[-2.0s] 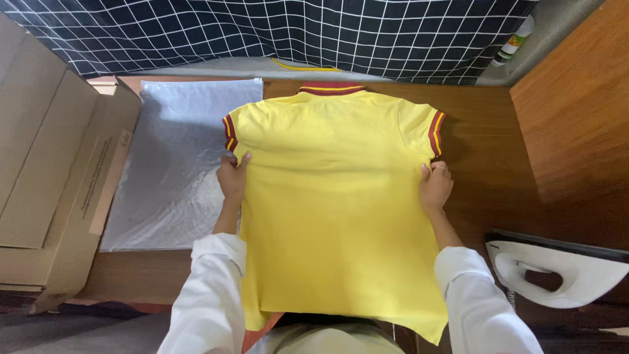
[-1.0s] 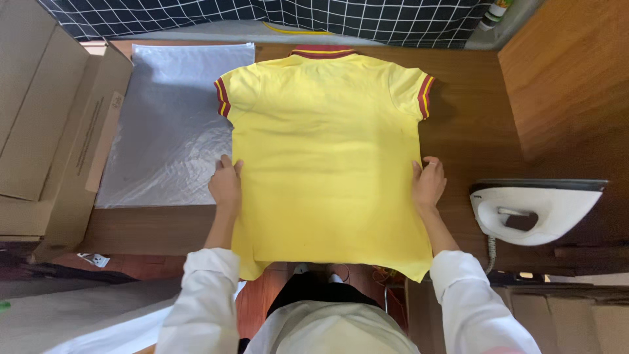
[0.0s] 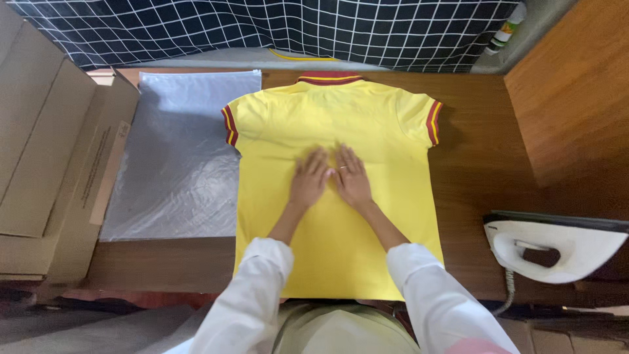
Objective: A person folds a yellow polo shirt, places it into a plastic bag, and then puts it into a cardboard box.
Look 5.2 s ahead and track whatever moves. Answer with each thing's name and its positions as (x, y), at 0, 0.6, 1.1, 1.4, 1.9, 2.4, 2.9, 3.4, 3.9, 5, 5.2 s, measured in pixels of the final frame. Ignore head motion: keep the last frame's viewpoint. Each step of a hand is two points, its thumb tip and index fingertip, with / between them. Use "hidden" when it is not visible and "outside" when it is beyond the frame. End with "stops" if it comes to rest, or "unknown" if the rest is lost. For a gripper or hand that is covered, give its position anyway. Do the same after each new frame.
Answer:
left hand: (326, 172)/(324, 155) (293, 146)/(287, 134) (320, 130)/(315, 113) (297, 110)/(291, 96) (275, 108)/(263, 91) (284, 162)/(280, 145) (312, 196)/(304, 177) (248, 217)/(240, 204) (235, 237)/(232, 242) (235, 256)/(228, 263) (237, 252)/(227, 253)
right hand: (335, 172)/(339, 151) (371, 154)/(382, 136) (334, 133)/(342, 114) (356, 112)/(367, 95) (378, 116)/(394, 102) (359, 169)/(367, 151) (331, 200)/(338, 180) (390, 228)/(402, 208) (370, 240)/(379, 220) (438, 262)/(447, 269) (440, 258)/(448, 269)

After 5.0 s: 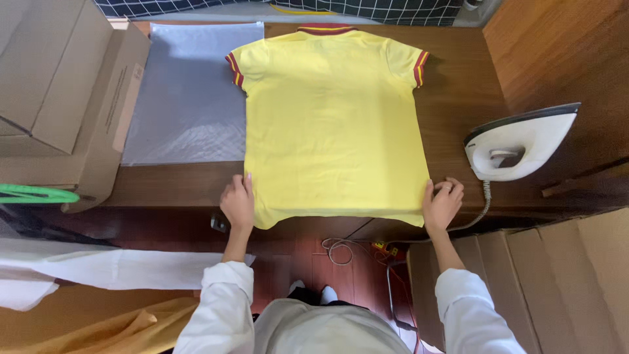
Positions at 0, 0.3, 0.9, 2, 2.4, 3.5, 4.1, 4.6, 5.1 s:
white clothes iron: (516, 146) (516, 146) (516, 146) (515, 145) (476, 145) (350, 184) (423, 189) (365, 185) (343, 172)
left hand: (249, 176)/(242, 184) (251, 176)/(241, 178) (311, 173)/(307, 156) (397, 156)/(386, 140) (349, 159)/(339, 145) (307, 167)/(300, 150) (308, 167)/(300, 151) (303, 153)/(297, 142) (301, 153)/(295, 140)
right hand: (429, 182)/(437, 188) (431, 180)/(438, 190) (373, 176)/(380, 159) (502, 159)/(504, 165) (473, 132)/(478, 133) (343, 174)/(345, 171) (423, 174)/(426, 174) (356, 176)/(358, 174) (336, 161)/(340, 161)

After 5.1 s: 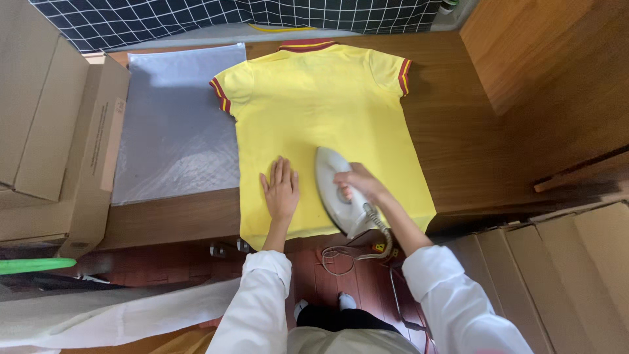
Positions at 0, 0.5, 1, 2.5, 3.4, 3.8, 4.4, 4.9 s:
white clothes iron: (341, 191) (414, 184) (349, 181) (403, 153) (336, 142) (364, 127) (379, 127) (331, 107)
left hand: (295, 174)/(288, 161) (296, 176)/(288, 162) (296, 157)/(290, 145) (294, 149)/(285, 137) (307, 139)/(308, 120) (312, 123)/(305, 110) (313, 121)/(304, 109) (309, 105)/(307, 91)
right hand: (333, 181)/(337, 180) (414, 167)/(420, 168) (341, 171)/(343, 167) (400, 138)/(403, 137) (324, 127)/(327, 126) (355, 109)/(359, 113) (361, 101)/(372, 108) (327, 76)/(330, 72)

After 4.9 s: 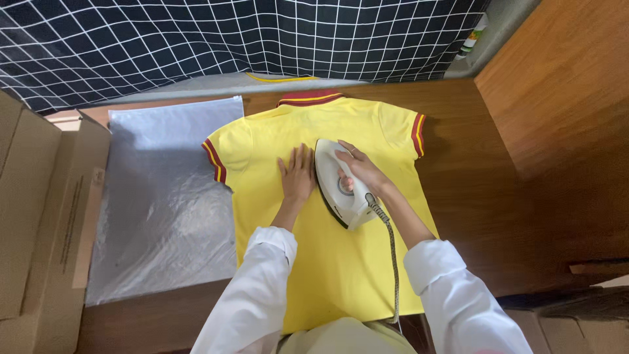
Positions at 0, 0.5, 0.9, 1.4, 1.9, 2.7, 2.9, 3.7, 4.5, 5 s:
white clothes iron: (342, 183) (365, 167) (388, 167) (355, 157) (356, 135) (359, 139) (348, 144) (360, 166) (426, 212) (367, 216)
left hand: (313, 166)/(311, 150) (315, 152)/(309, 139) (313, 152)/(305, 138) (321, 140)/(319, 126) (328, 133)/(322, 120) (322, 129)/(320, 120) (321, 129)/(320, 119) (319, 146)/(314, 134) (330, 165)/(321, 150) (335, 182)/(334, 167)
right hand: (337, 152)/(340, 141) (361, 138)/(363, 128) (390, 136)/(394, 130) (352, 129)/(355, 121) (353, 103)/(358, 99) (354, 114)/(359, 107) (343, 113)/(348, 109) (352, 135)/(360, 132) (434, 179)/(437, 175) (363, 184)/(367, 176)

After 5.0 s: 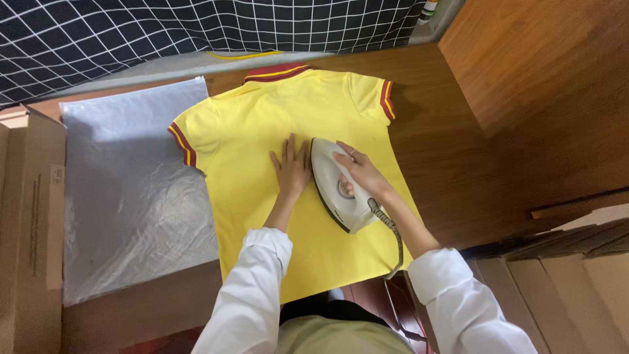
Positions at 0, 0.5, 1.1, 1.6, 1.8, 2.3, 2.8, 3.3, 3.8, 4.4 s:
white clothes iron: (341, 185) (400, 175) (389, 103) (400, 95) (404, 95) (380, 97) (405, 96) (399, 126) (341, 207) (394, 204)
left hand: (309, 157)/(306, 143) (313, 147)/(308, 135) (347, 112)/(339, 100) (349, 109)/(341, 97) (349, 110)/(341, 97) (350, 108)/(342, 95) (349, 108)/(341, 95) (324, 138)/(321, 132) (302, 185)/(299, 168) (308, 189)/(304, 173)
right hand: (333, 154)/(338, 146) (390, 144)/(396, 135) (379, 77)/(377, 69) (383, 72)/(384, 64) (389, 69)/(392, 61) (367, 72)/(366, 64) (395, 67)/(398, 60) (397, 92)/(395, 85) (332, 178)/(333, 167) (400, 172)/(404, 167)

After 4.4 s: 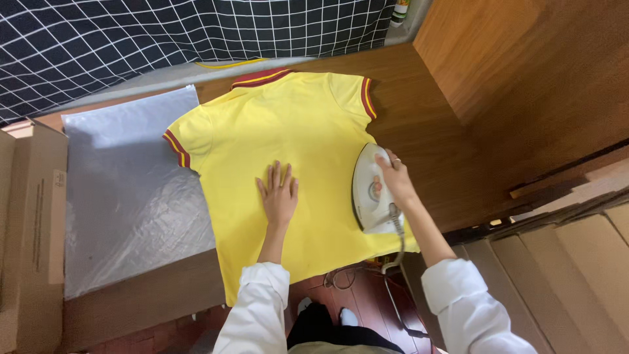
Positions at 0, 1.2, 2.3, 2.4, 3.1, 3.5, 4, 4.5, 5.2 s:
white clothes iron: (375, 189) (396, 233) (438, 253) (424, 265) (327, 251) (281, 267) (210, 302) (302, 221) (273, 211)
left hand: (295, 181)/(291, 167) (291, 217)/(284, 204) (325, 217)/(329, 217) (358, 214)/(359, 215) (339, 226)/(334, 229) (287, 245)/(283, 251) (212, 271)/(212, 277) (306, 196)/(303, 204) (267, 188)/(269, 199)
right hand: (378, 156)/(384, 153) (377, 209)/(380, 191) (422, 223)/(428, 202) (420, 220)/(418, 201) (340, 210)/(339, 197) (335, 218)/(336, 203) (340, 215)/(331, 199) (334, 187)/(323, 173) (306, 174)/(298, 161)

